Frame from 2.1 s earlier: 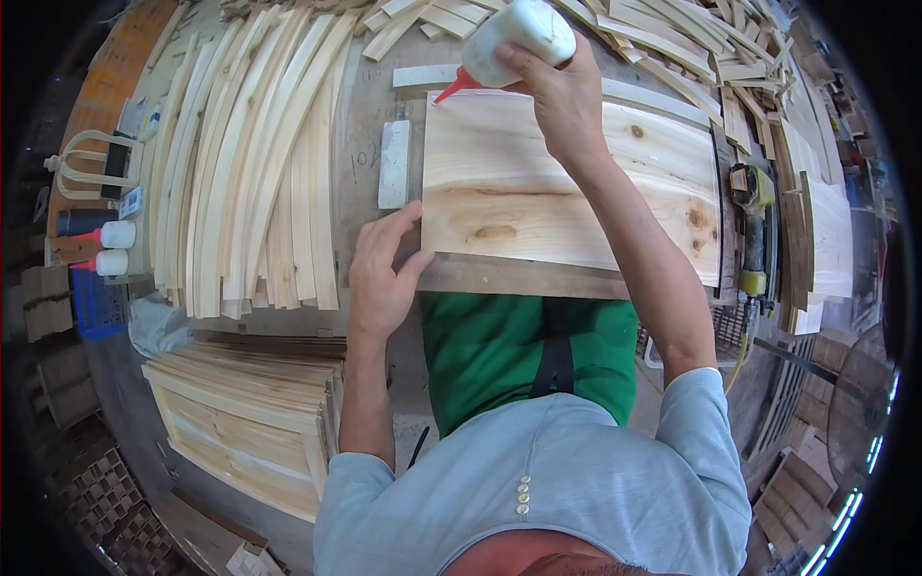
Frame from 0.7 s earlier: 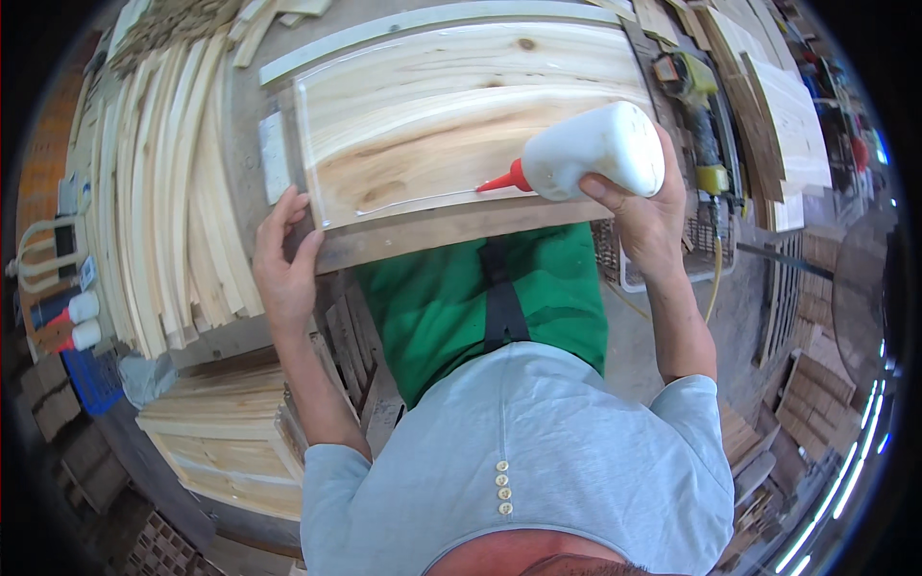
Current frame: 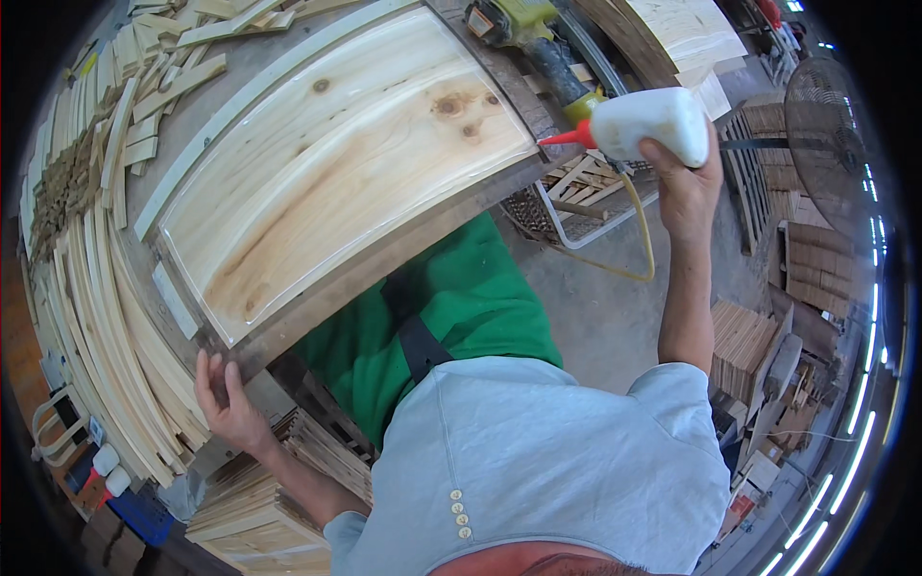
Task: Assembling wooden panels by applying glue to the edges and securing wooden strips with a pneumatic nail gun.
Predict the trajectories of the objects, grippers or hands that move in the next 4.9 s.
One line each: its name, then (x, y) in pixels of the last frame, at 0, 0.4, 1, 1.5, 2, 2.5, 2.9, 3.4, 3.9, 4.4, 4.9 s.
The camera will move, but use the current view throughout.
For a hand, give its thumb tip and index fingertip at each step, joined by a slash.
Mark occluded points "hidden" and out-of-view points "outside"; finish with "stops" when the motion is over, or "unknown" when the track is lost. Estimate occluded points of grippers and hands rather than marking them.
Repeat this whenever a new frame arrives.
white glue bottle with red nozzle: (645, 127) (417, 140) (241, 33) (240, 40) stops
long wooden strip: hidden hidden hidden hidden (111, 331) (107, 355) (248, 234) (284, 204) (270, 139) (273, 91) (274, 94)
left hand: (228, 364)/(202, 349) (416, 222)/(340, 161) (269, 45)/(232, 26) (120, 192)/(110, 186) (92, 309)/(86, 308) (100, 320)/(87, 308) (236, 264)/(229, 228) (324, 204)/(322, 181) (299, 141)/(305, 116) (309, 80)/(313, 65) (316, 79)/(319, 64)
right hand: (636, 145)/(664, 100) (466, 125)/(416, 111) (434, 239)/(405, 229) (447, 243)/(425, 230) (424, 261)/(402, 249) (423, 270)/(403, 258) (416, 71)/(398, 84) (504, 77)/(492, 75) (533, 58)/(521, 52) (547, 62)/(559, 40) (529, 68)/(557, 32)

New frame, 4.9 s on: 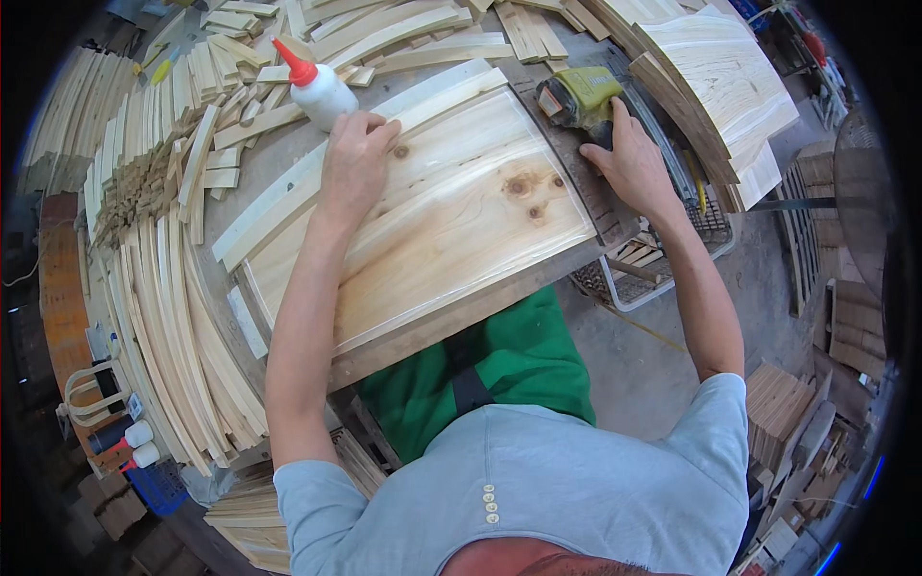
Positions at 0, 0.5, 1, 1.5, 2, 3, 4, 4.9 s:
olive-green pneumatic nail gun: (601, 120) (600, 87) (570, 80) (548, 112) (262, 224) (360, 154) (423, 125) (412, 131)
short wooden strip: hidden hidden hidden hidden hidden hidden (170, 243) (210, 279)
left hand: (393, 139)/(396, 124) (394, 137)/(397, 121) (396, 137)/(399, 122) (252, 226)/(244, 207) (243, 254)/(238, 246) (242, 255)/(238, 247) (199, 226)/(188, 217) (255, 212)/(241, 217)
right hand: (590, 143)/(617, 105) (586, 69)/(602, 81) (545, 60)/(558, 69) (529, 101)/(545, 108) (236, 244)/(257, 229) (322, 160)/(352, 149) (397, 127)/(424, 123) (386, 136)/(403, 124)

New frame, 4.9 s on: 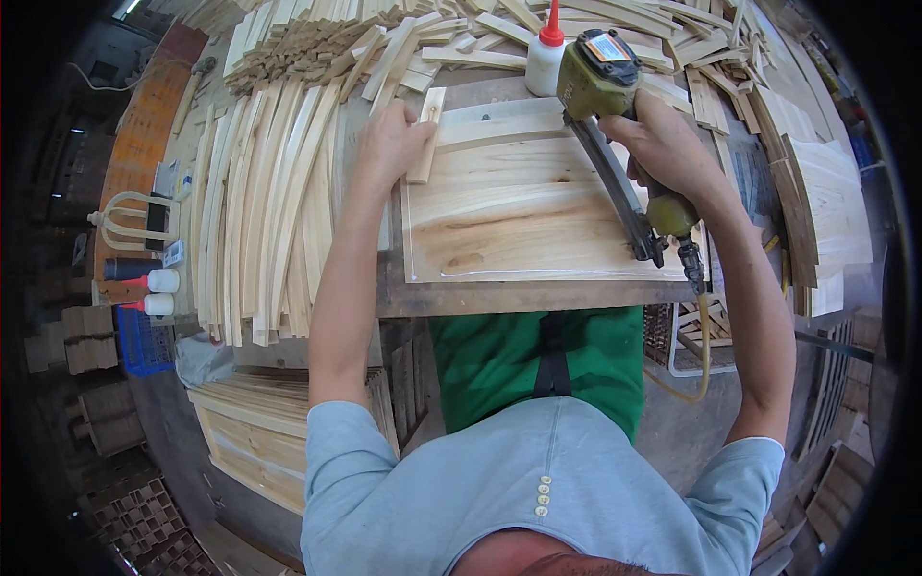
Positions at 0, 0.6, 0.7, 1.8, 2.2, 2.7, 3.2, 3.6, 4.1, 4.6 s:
olive-green pneumatic nail gun: (624, 130) (651, 133) (666, 137) (758, 226) (760, 224) (756, 222) (757, 223) (757, 220) (736, 168) (752, 230)
short wooden strip: (426, 135) (400, 220) (403, 219) (407, 212) stops
short wooden strip: hidden hidden hidden (623, 53) (657, 93) (664, 202) (685, 203) (693, 202) stops
left hand: (429, 126)/(408, 123) (408, 213)/(386, 196) (410, 213)/(388, 197) (603, 52)/(604, 47) (634, 94)/(644, 78) (678, 192)/(660, 152) (689, 194)/(668, 157) (692, 269)/(692, 196) (692, 268)/(686, 185) (691, 267)/(683, 186)
right hand: (609, 121)/(617, 121) (640, 121)/(646, 130) (653, 125)/(659, 133) (757, 219)/(756, 220) (758, 215)/(756, 221) (757, 215)/(755, 222) (756, 214)/(753, 222) (757, 215)/(755, 222) (729, 148)/(730, 157) (748, 222)/(746, 224)

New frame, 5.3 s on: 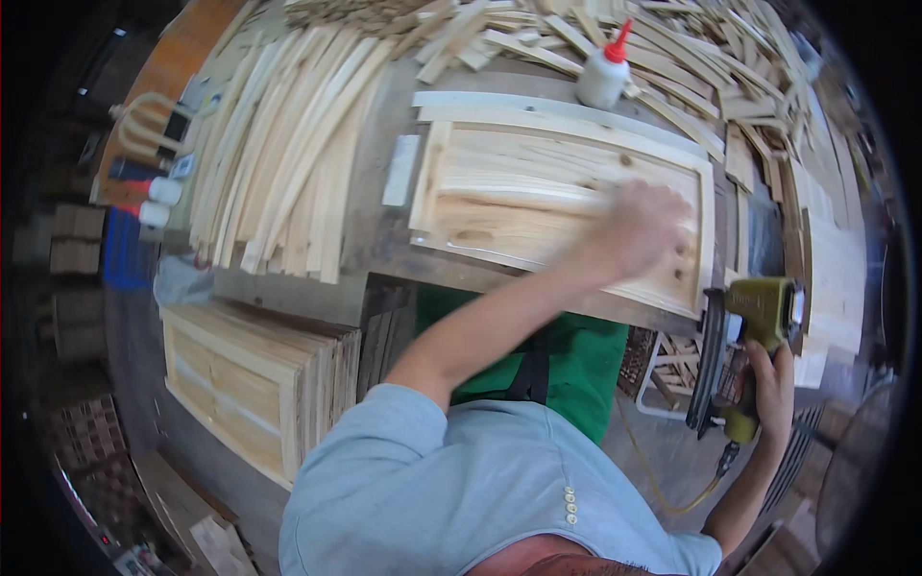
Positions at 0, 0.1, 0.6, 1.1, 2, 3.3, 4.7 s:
long wooden strip: hidden hidden (306, 122) (323, 74) (548, 240) (563, 267) (575, 286)
left hand: (666, 235)/(671, 198) (555, 138)/(560, 119) (347, 98)/(341, 97) (329, 67)/(332, 55) (544, 257)/(569, 220) (544, 259)/(553, 241) (582, 303)/(613, 282)

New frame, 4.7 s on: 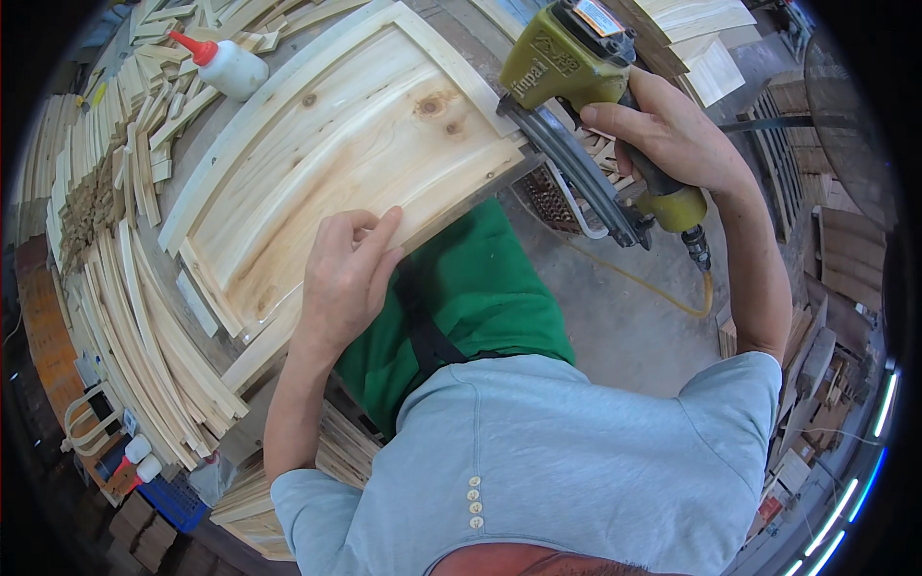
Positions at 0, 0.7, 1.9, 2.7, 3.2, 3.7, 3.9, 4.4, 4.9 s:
olive-green pneumatic nail gun: (598, 108) (592, 112) (625, 111) (583, 75) (582, 73) (586, 63) (575, 61) (175, 233) (177, 236)
long wooden strip: (369, 252) (380, 230) (383, 227) (384, 244) (373, 246) (375, 245) stops
left hand: (394, 254)/(397, 213) (413, 226)/(415, 189) (403, 240)/(390, 193) (365, 278)/(326, 225) (295, 320)/(250, 263) (268, 347)/(233, 328) (262, 338)/(230, 321) (270, 341)/(242, 308) (270, 339)/(233, 300)
right hand: (588, 115)/(594, 109) (590, 121)/(598, 116) (616, 107)/(623, 113) (591, 38)/(598, 67) (597, 39)/(602, 62) (591, 32)/(599, 56) (575, 27)/(587, 47) (165, 248)/(187, 220) (160, 252)/(181, 224)

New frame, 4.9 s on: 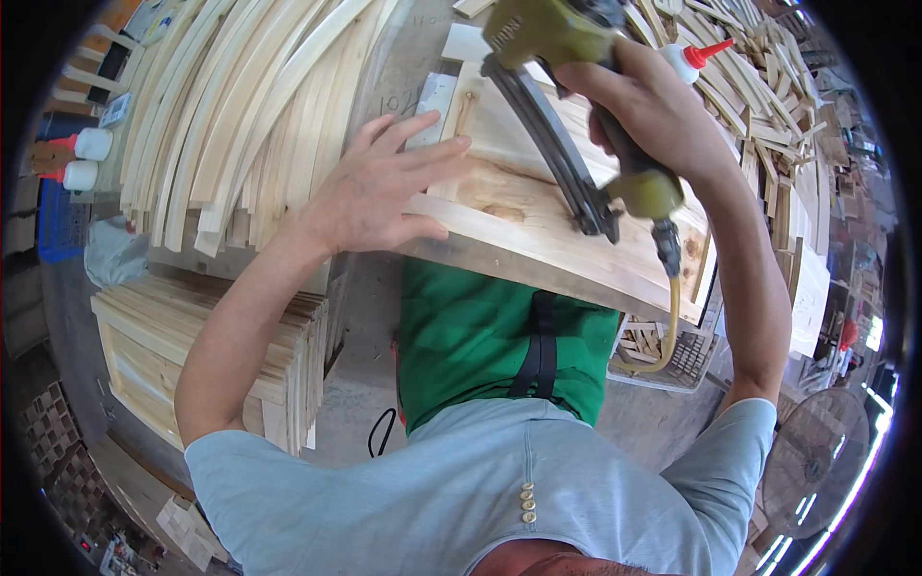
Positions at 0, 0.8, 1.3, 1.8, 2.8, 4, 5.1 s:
knotty wooden panel: (562, 179) (562, 179) (562, 179) (562, 179) (562, 179) (593, 192) (203, 375)
long wooden strip: (614, 100) (614, 100) (614, 100) (614, 100) (614, 100) (649, 123) (167, 326)
olive-green pneumatic nail gun: (583, 94) (554, 206) (649, 278) (694, 333) (759, 279) (742, 268) (742, 268)
short wooden strip: (458, 127) (458, 127) (458, 127) (458, 127) (458, 127) (540, 159) (96, 363)
short wooden strip: (709, 259) (709, 259) (709, 259) (709, 259) (709, 259) (722, 270) (276, 446)
long wooden strip: (540, 245) (547, 232) (526, 239) (526, 239) (526, 239) (548, 263) (194, 443)
left hand: (436, 230)/(466, 165) (440, 224)/(466, 133) (428, 224)/(461, 136) (420, 229)/(448, 135) (381, 218)/(392, 166) (584, 287)/(590, 280) (172, 428)/(164, 418)
right hand: (569, 76)/(578, 86) (551, 250)/(563, 217) (646, 315)/(652, 296) (695, 357)/(697, 349) (756, 290)/(763, 286) (716, 297)/(732, 275) (271, 385)/(252, 356)

